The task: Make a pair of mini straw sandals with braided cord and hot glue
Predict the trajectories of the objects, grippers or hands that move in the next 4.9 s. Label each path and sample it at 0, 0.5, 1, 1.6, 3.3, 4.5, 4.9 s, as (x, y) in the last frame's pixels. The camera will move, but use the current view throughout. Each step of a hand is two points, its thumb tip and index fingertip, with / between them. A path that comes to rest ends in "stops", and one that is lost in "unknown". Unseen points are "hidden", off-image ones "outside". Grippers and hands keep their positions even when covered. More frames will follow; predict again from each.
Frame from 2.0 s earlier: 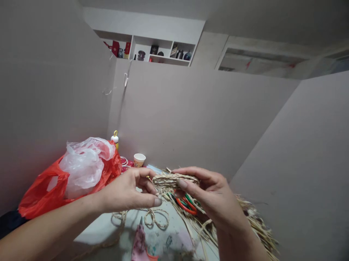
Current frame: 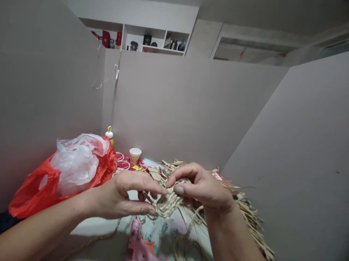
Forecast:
coiled straw sandal sole with trailing braided cord: (171, 199) (169, 188) (154, 165) (160, 176) (169, 194) (151, 172) (150, 169)
left hand: (157, 214)/(170, 199) (156, 215)/(168, 205) (147, 196)/(160, 188) (152, 208)/(167, 199) (160, 222)/(170, 213) (150, 173)/(148, 169) (151, 171)/(146, 165)
right hand: (173, 189)/(169, 188) (177, 160)/(159, 155) (179, 171)/(153, 175) (188, 152)/(157, 164) (200, 153)/(155, 151) (159, 183)/(153, 178) (156, 175)/(153, 167)

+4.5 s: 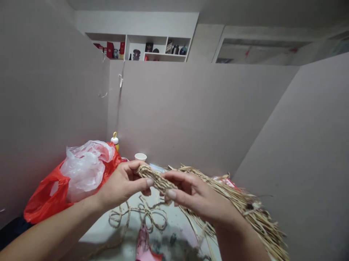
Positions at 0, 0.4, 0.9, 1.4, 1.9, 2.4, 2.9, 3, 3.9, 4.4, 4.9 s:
coiled straw sandal sole with trailing braided cord: (157, 180) (155, 176) (159, 184) (155, 170) (156, 174) (160, 176) (156, 179) (156, 179) (154, 184) (158, 180) (153, 183)
left hand: (156, 181)/(153, 176) (157, 179)/(152, 172) (158, 180)/(157, 189) (149, 167)/(155, 170) (151, 176)/(151, 178) (154, 178)/(155, 185) (148, 173)/(146, 178) (150, 178)/(148, 180) (150, 180)/(150, 182) (145, 171)/(150, 169) (153, 185)/(151, 183)
right hand: (165, 191)/(159, 186) (162, 183)/(159, 174) (165, 180)/(161, 167) (155, 176)/(156, 180) (157, 180)/(158, 186) (161, 181)/(161, 186) (161, 183)/(160, 189) (160, 182)/(155, 187) (156, 190)/(153, 189) (161, 183)/(156, 183) (155, 188)/(151, 185)

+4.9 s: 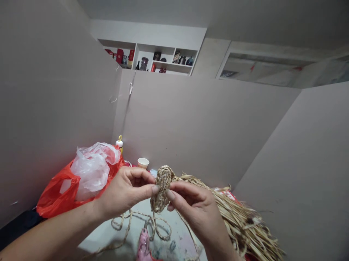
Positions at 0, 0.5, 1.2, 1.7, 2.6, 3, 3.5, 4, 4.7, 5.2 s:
coiled straw sandal sole with trailing braided cord: (161, 188) (161, 190) (166, 180) (182, 168) (177, 167) (178, 165) (168, 168) (146, 161) (152, 176) (149, 174)
left hand: (162, 190)/(160, 188) (162, 190)/(160, 194) (147, 168)/(142, 159) (129, 146)/(128, 161) (144, 156)/(135, 174) (153, 165)/(148, 175) (154, 168)/(150, 157) (145, 163)/(140, 148) (157, 181)/(153, 156) (151, 177)/(152, 154)
right hand: (163, 193)/(159, 190) (162, 191)/(160, 199) (169, 183)/(168, 190) (186, 171)/(184, 176) (181, 171)/(180, 177) (182, 169)/(181, 175) (170, 174)/(168, 175) (169, 181)/(169, 191) (151, 185)/(152, 192) (152, 188)/(153, 186)

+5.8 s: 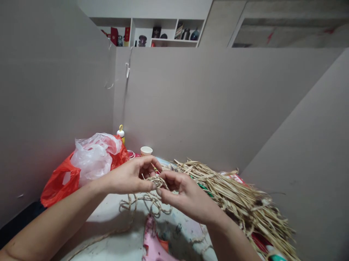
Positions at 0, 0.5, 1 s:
coiled straw sandal sole with trailing braided cord: (155, 182) (146, 191) (152, 182)
left hand: (158, 188)/(163, 174) (160, 182)/(163, 176) (157, 169)/(153, 168)
right hand: (159, 191)/(162, 193) (163, 179)/(167, 179) (168, 178)/(167, 177)

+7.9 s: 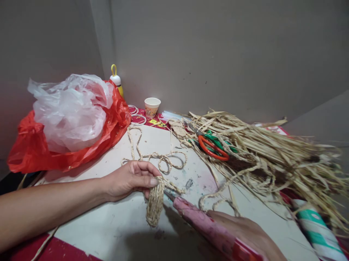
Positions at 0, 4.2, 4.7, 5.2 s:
coiled straw sandal sole with trailing braided cord: (155, 202) (154, 191) (144, 179) (139, 154)
left hand: (160, 183)/(159, 178) (155, 170)/(153, 166) (150, 166)/(144, 159) (162, 137)/(145, 133)

